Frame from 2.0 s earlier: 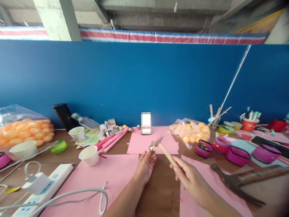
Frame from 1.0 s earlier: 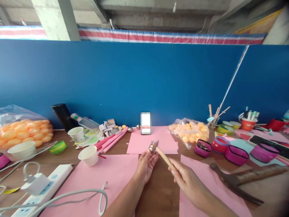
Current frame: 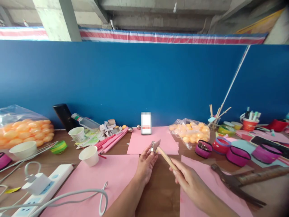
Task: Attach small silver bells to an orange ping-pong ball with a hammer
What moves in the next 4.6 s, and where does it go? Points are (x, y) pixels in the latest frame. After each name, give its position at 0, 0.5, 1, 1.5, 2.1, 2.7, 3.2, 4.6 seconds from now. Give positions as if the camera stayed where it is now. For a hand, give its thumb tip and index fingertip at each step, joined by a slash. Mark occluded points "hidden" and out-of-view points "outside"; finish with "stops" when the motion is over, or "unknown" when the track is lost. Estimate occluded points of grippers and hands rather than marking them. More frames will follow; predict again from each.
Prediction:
small hammer with pale wooden handle: (171, 163) (170, 165) (171, 164) (172, 163) (172, 165) (170, 166) (170, 165) (183, 158)
left hand: (154, 153)/(151, 145) (152, 152)/(150, 146) (154, 153)/(151, 145) (156, 154)/(153, 147) (158, 156)/(152, 147) (149, 149)/(150, 148) (147, 149)/(153, 148) (147, 149)/(152, 151)
right hand: (175, 167)/(167, 159) (173, 168)/(166, 160) (174, 168)/(167, 160) (174, 167)/(167, 159) (174, 169)/(167, 161) (173, 169)/(166, 162) (173, 169)/(166, 160) (184, 157)/(174, 147)

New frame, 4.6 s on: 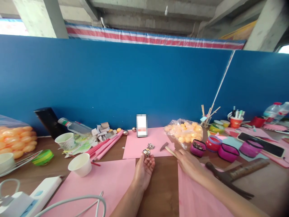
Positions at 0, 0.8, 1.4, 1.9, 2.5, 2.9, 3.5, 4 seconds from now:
small hammer with pale wooden handle: (180, 159) (190, 169) stops
left hand: (144, 153)/(149, 154) (145, 153)/(150, 154) (148, 153)/(148, 151) (145, 153)/(146, 151) (145, 153)/(147, 150) (148, 152)/(146, 147) (145, 153)/(145, 152) (144, 152)/(143, 148)
right hand: (181, 158)/(171, 149) (156, 147)/(155, 147) (158, 146)/(156, 147) (158, 148)/(156, 150) (156, 148)/(154, 148) (155, 148)/(154, 149) (157, 145)/(156, 148) (154, 147)/(152, 148)

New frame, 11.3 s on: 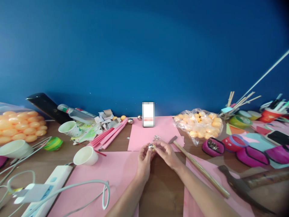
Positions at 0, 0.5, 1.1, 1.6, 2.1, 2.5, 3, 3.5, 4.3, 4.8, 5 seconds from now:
left hand: (151, 148)/(150, 143) (152, 149)/(151, 141) (152, 150)/(153, 146) (152, 149)/(152, 143) (153, 150)/(151, 142) (155, 150)/(150, 141) (155, 151)/(151, 141) (154, 150)/(148, 140) stops

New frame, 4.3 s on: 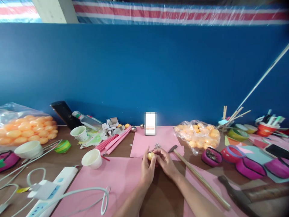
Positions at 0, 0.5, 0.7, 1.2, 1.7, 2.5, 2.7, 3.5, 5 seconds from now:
left hand: (154, 156)/(149, 146) (153, 156)/(148, 146) (152, 155)/(148, 147) (151, 156)/(149, 147) (153, 155)/(151, 147) (152, 156)/(151, 147) (152, 155)/(151, 147) (150, 155)/(151, 148) (147, 154)/(149, 147)

